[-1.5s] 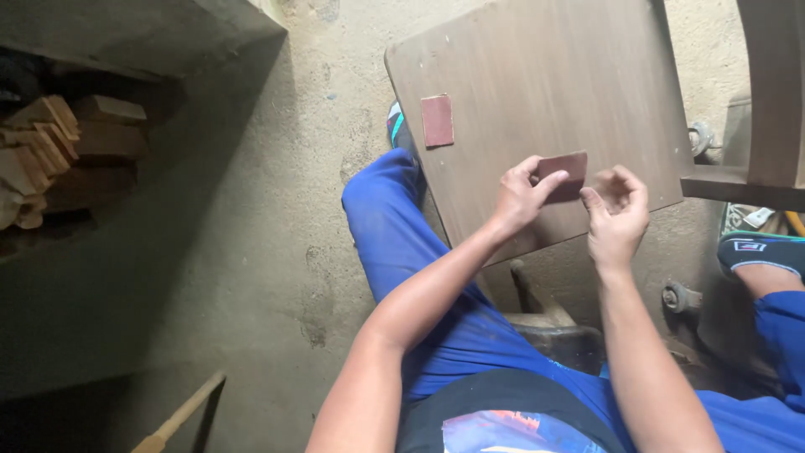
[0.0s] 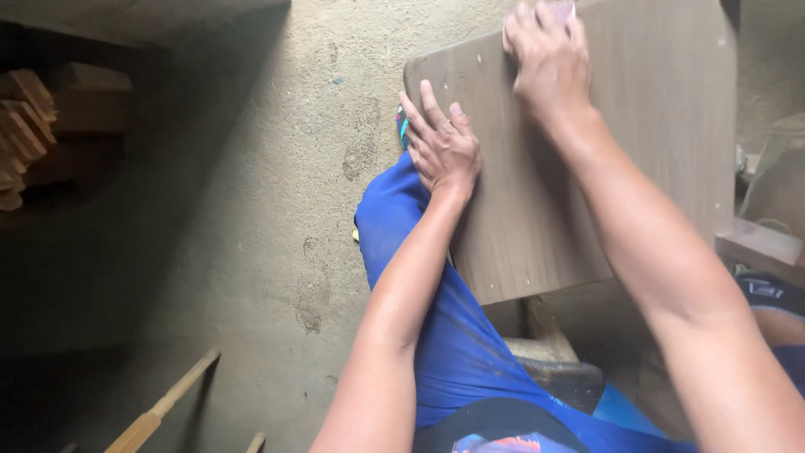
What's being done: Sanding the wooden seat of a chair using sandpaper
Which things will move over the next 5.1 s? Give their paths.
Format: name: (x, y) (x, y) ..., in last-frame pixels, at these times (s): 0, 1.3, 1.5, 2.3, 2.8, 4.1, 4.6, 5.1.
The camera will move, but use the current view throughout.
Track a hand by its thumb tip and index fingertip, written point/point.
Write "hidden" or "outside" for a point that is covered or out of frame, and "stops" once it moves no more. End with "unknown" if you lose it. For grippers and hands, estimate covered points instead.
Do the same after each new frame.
larger red sandpaper piece: (553, 18) (592, 113) (616, 273) (590, 123) hidden hidden hidden hidden
left hand: (458, 107)/(421, 83) (459, 99)/(428, 72) (469, 104)/(438, 76) (489, 102)/(453, 74) (479, 103)/(445, 73) (478, 95)/(447, 64) stops
right hand: (514, 59)/(513, 44) (568, 128)/(561, 98) (593, 274)/(590, 252) (580, 146)/(593, 115) (602, 63)/(601, 44) (620, 154)/(641, 107) (665, 56)/(686, 31) unknown

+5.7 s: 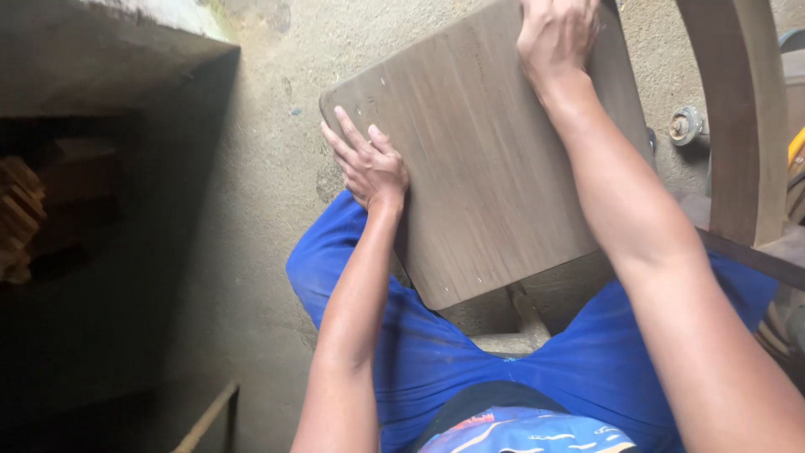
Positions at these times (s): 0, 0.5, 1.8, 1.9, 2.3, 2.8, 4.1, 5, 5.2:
larger red sandpaper piece: hidden outside (605, 90) (611, 113) (627, 87) (609, 27) (591, 156) stops
left hand: (372, 127)/(337, 107) (371, 132)/(335, 109) (375, 134)/(338, 114) (376, 132)/(339, 112) (376, 130)/(339, 109) (379, 131)/(339, 110) (379, 131)/(342, 113) (389, 159)/(362, 134) (465, 237)/(433, 205)

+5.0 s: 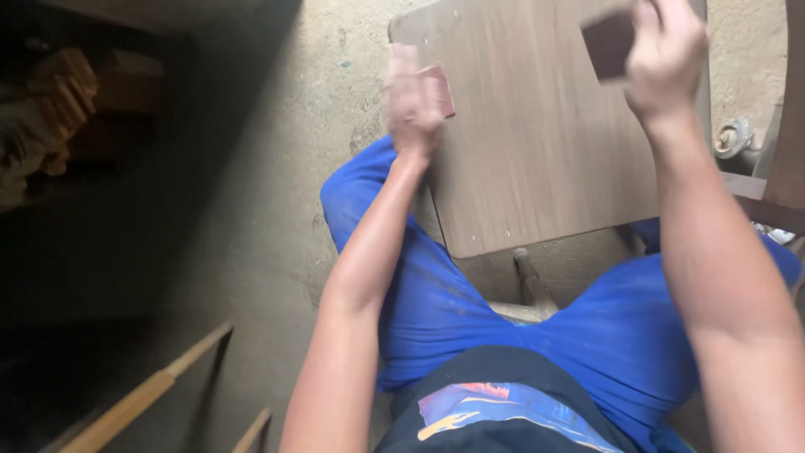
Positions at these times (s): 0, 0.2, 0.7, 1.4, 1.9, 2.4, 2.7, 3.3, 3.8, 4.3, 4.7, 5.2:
larger red sandpaper piece: (629, 96) (629, 95) (629, 121) (625, 104) (624, 103) (634, 107) (634, 94) (639, 98) (635, 103) (644, 97) (650, 102) (540, 90)
smaller red sandpaper piece: (434, 93) hidden hidden hidden hidden hidden hidden hidden hidden (528, 119) (438, 24) (435, 7)
left hand: (426, 83)/(405, 50) (486, 178)/(462, 137) (493, 189)/(458, 147) (457, 55)/(411, 17) (471, 37)/outside (504, 63)/(457, 16) (510, 46)/outside (537, 74)/(498, 28) (556, 115)/(516, 60) (571, 140)/(528, 90) (467, 38)/outside (460, 27)/outside

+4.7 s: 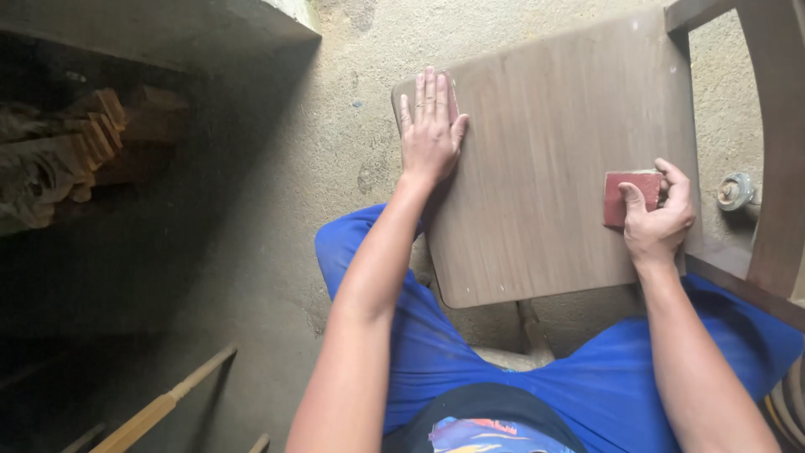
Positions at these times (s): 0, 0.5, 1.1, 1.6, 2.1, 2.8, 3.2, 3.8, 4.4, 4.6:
larger red sandpaper piece: (631, 199) (531, 174) (516, 72) (517, 117) (515, 70) (512, 67) (530, 40) (510, 105) (493, 122) (476, 62)
smaller red sandpaper piece: (443, 101) (441, 86) (444, 87) (446, 90) (445, 95) (443, 85) (439, 93) (419, 88) stops
left hand: (469, 114)/(441, 76) (463, 105)/(441, 68) (464, 104)/(442, 70) (463, 108)/(441, 70) (463, 110)/(441, 73) (461, 108)/(439, 70) (458, 107)/(432, 70) (433, 103)/(412, 71) (429, 96)/(409, 73) (426, 97)/(406, 72)
right hand: (615, 183)/(654, 167) (509, 174)/(506, 157) (489, 81)/(489, 72) (498, 110)/(495, 95) (493, 75)/(490, 65) (497, 91)/(488, 70) (510, 57)/(501, 42) (494, 118)/(481, 99) (477, 119)/(465, 99) (458, 72)/(449, 61)

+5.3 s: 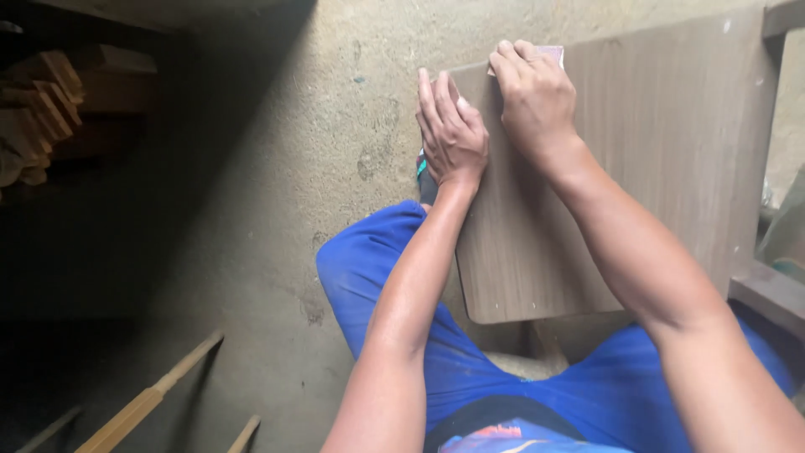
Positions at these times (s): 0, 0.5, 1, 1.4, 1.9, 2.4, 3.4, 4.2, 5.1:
larger red sandpaper piece: (531, 62) (563, 132) (577, 159) (580, 171) (582, 224) (551, 229) (489, 94) (487, 97) (498, 89)
smaller red sandpaper piece: (447, 94) (449, 92) (453, 87) (454, 85) (449, 88) (429, 130) (451, 146) (454, 140) (458, 129)
left hand: (462, 98)/(440, 68) (463, 100)/(442, 70) (464, 99)/(442, 67) (466, 97)/(444, 67) (451, 101)/(429, 66) (420, 126)/(411, 104) (442, 122)/(458, 107) (439, 107)/(463, 101) (440, 101)/(465, 93)
right hand: (503, 79)/(499, 57) (537, 134)/(534, 104) (551, 156)/(546, 135) (552, 167)/(548, 145) (567, 224)/(558, 195) (530, 225)/(519, 203) (462, 127)/(452, 100) (472, 128)/(462, 106) (462, 96)/(501, 102)

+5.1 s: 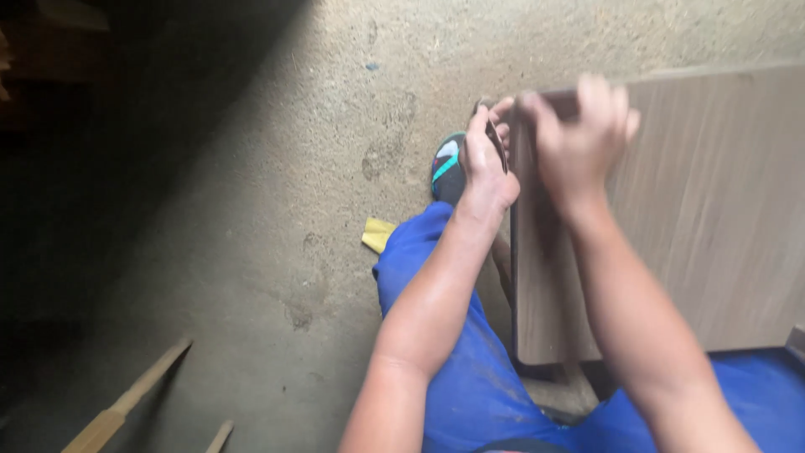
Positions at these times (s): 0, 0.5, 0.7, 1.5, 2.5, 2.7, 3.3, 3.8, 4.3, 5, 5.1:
larger red sandpaper piece: (562, 106) (569, 160) (562, 75) (586, 85) (619, 167) (646, 112) (639, 231) (604, 261) (598, 286) (642, 158) (651, 133)
smaller red sandpaper piece: (497, 143) (501, 140) (498, 142) (499, 146) (495, 134) (493, 140) (502, 135) (499, 136) (502, 140) (492, 138) (492, 127)
left hand: (479, 110)/(510, 102) (481, 108)/(513, 101) (481, 110)/(509, 103) (479, 109)/(505, 102) (474, 102)/(504, 95) (476, 103)/(504, 97) (481, 101)/(511, 93) (481, 101)/(510, 92) (480, 104)/(509, 95) (473, 102)/(500, 92) (470, 101)/(497, 90)
right hand: (517, 110)/(562, 122) (525, 137)/(564, 151) (531, 85)/(568, 94) (546, 90)/(587, 93) (579, 156)/(619, 174) (606, 103)/(644, 109) (599, 202)/(627, 224) (561, 243)/(589, 250) (559, 268)/(587, 276) (592, 156)/(636, 164) (594, 152)/(646, 150)

